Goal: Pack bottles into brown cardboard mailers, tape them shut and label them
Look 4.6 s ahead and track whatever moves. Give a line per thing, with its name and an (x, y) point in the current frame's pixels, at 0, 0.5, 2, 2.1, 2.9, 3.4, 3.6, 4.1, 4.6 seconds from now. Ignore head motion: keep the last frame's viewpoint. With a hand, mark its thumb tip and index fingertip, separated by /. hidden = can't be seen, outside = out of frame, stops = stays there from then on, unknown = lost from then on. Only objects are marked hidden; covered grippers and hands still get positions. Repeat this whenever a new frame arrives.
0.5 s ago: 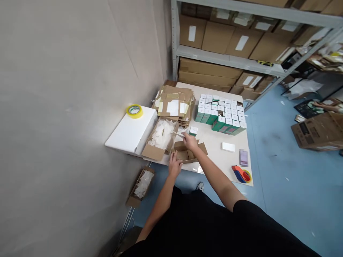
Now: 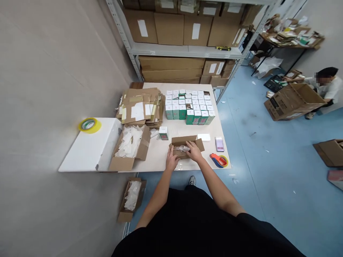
green and white product box: (163, 133) (163, 133) hidden (157, 127) (189, 141) (191, 146) (189, 147) (188, 144) (190, 145)
white padding piece: (182, 148) (186, 147) (191, 149) (191, 149) (191, 149) hidden hidden hidden hidden
left hand: (179, 159)/(179, 156) (180, 155)/(182, 148) unknown
right hand: (187, 151)/(186, 141) (197, 143)/(198, 135) (168, 130)/(169, 128) (170, 131)/(172, 128) (198, 142)/(200, 137) (197, 145)/(198, 139) (194, 150)/(192, 141) (197, 149)/(193, 141) (198, 150)/(198, 141)

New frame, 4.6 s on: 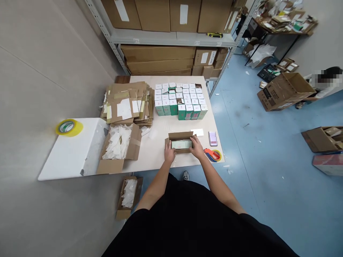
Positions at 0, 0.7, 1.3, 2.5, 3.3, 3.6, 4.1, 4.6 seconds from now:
brown cardboard mailer box: (181, 143) (157, 158) (132, 167) (141, 163) (182, 142) (180, 142) (179, 146) (177, 145)
green and white product box: (181, 144) (151, 168) (95, 187) (95, 187) (95, 187) hidden hidden hidden
white padding piece: hidden hidden hidden (134, 142) (181, 145) (180, 143) stops
left hand: (177, 153)/(177, 152) (156, 171)/(157, 170) (135, 178)/(136, 178) (143, 176)/(144, 176) (176, 154)/(177, 152) (175, 152)/(176, 150) (168, 151)/(165, 143) (170, 156)/(171, 148)
right hand: (191, 147)/(190, 138) (162, 152)/(159, 142) (126, 155)/(120, 149) (129, 146)/(125, 147) (183, 151)/(182, 143) (189, 150)/(188, 142) (193, 148)/(197, 140) (184, 157)/(186, 148)

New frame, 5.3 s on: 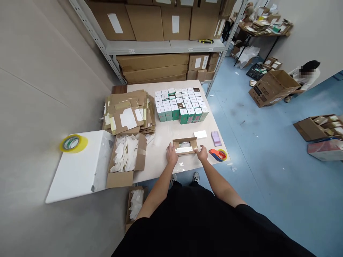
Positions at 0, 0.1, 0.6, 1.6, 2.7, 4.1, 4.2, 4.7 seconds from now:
orange and blue tape dispenser: (218, 154) (218, 154) (218, 154) hidden hidden (191, 145) stops
left hand: (176, 152)/(175, 142) (178, 151)/(178, 138) (180, 150)/(180, 145) (179, 150)/(176, 149) (177, 151)/(177, 148) (184, 140)/(184, 141) stops
right hand: (195, 149)/(200, 146) (195, 149)/(200, 145) (207, 147)/(208, 141) unknown

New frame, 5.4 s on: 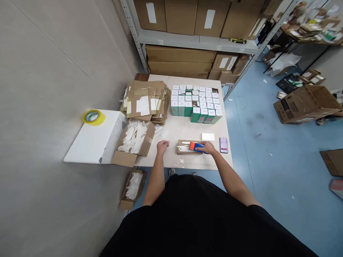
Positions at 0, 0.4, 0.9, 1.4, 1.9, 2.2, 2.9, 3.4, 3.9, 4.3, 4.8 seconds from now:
brown cardboard mailer box: (187, 148) (187, 148) (187, 148) (187, 146) (190, 145) (191, 145) (174, 142) (169, 144) (186, 144) (185, 142) (171, 143)
orange and blue tape dispenser: (197, 147) (197, 146) (195, 145) (194, 144) (200, 145) (215, 148) (184, 142) (175, 141) (196, 144) (205, 146) (178, 142)
left hand: (170, 141)/(169, 143) (174, 144)/(174, 146) (179, 145)/(177, 146) (180, 143)/(181, 146) (180, 143)/(181, 146) (180, 142)/(180, 145) (164, 139)/(165, 140) (167, 137)/(169, 137) (182, 138)/(182, 138) (179, 137)/(179, 138) (163, 133)/(163, 134)
right hand: (196, 149)/(201, 149) (196, 149)/(203, 149) (194, 147)/(200, 148) (193, 146)/(199, 147) (199, 147)/(205, 146) (214, 149)/(220, 149) (182, 143)/(189, 144) (172, 142)/(180, 138) (195, 144)/(202, 145) (203, 147)/(209, 148) (177, 142)/(183, 143)

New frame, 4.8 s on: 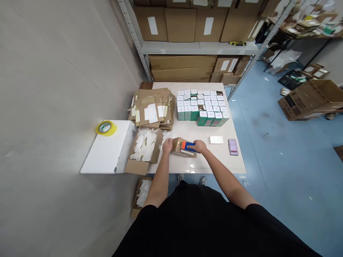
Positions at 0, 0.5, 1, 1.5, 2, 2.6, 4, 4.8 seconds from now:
brown cardboard mailer box: (183, 148) (185, 150) (200, 151) (199, 150) (193, 150) (186, 150) (188, 147) (187, 147)
orange and blue tape dispenser: (188, 146) (186, 149) (208, 151) (222, 153) (200, 147) (187, 145) (214, 154) (226, 158)
left hand: (172, 138)/(172, 139) (179, 145)/(180, 145) (191, 146)/(191, 146) (190, 145)/(190, 146) unknown
right hand: (188, 147)/(193, 147) (184, 147)/(189, 146) (208, 149)/(214, 150) (222, 151)/(228, 153) (201, 145)/(206, 148) (185, 144)/(191, 140) (213, 156)/(215, 155) (205, 149)/(204, 146)

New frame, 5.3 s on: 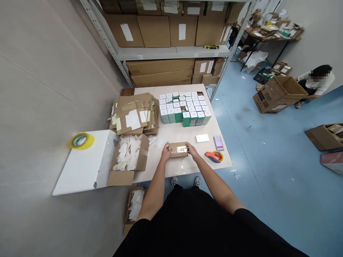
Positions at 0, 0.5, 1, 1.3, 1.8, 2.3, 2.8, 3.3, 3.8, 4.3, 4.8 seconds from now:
brown cardboard mailer box: (178, 149) (180, 143) stops
white shipping label: (202, 138) (202, 138) (202, 138) (202, 138) (202, 137) (203, 137) (204, 135) (210, 135) (216, 133) (201, 136) (192, 135)
left hand: (172, 147)/(168, 142) (174, 151)/(172, 143) (183, 143)/(183, 137) (194, 139)/(193, 134) (198, 139)/(195, 137) (200, 138)/(197, 137) (200, 138)/(199, 132) (206, 136)/(204, 134) (205, 134)/(203, 133) (199, 137)/(197, 137) (194, 146)/(192, 141)
right hand: (188, 143)/(184, 146) (188, 147)/(190, 142) (197, 142)/(198, 136) (207, 140)/(208, 135) (205, 145)/(203, 141) (205, 145)/(202, 142) (206, 134)/(205, 135) (217, 134)/(220, 137) (224, 133)/(223, 133) (207, 134)/(204, 128) (193, 135)/(191, 135)

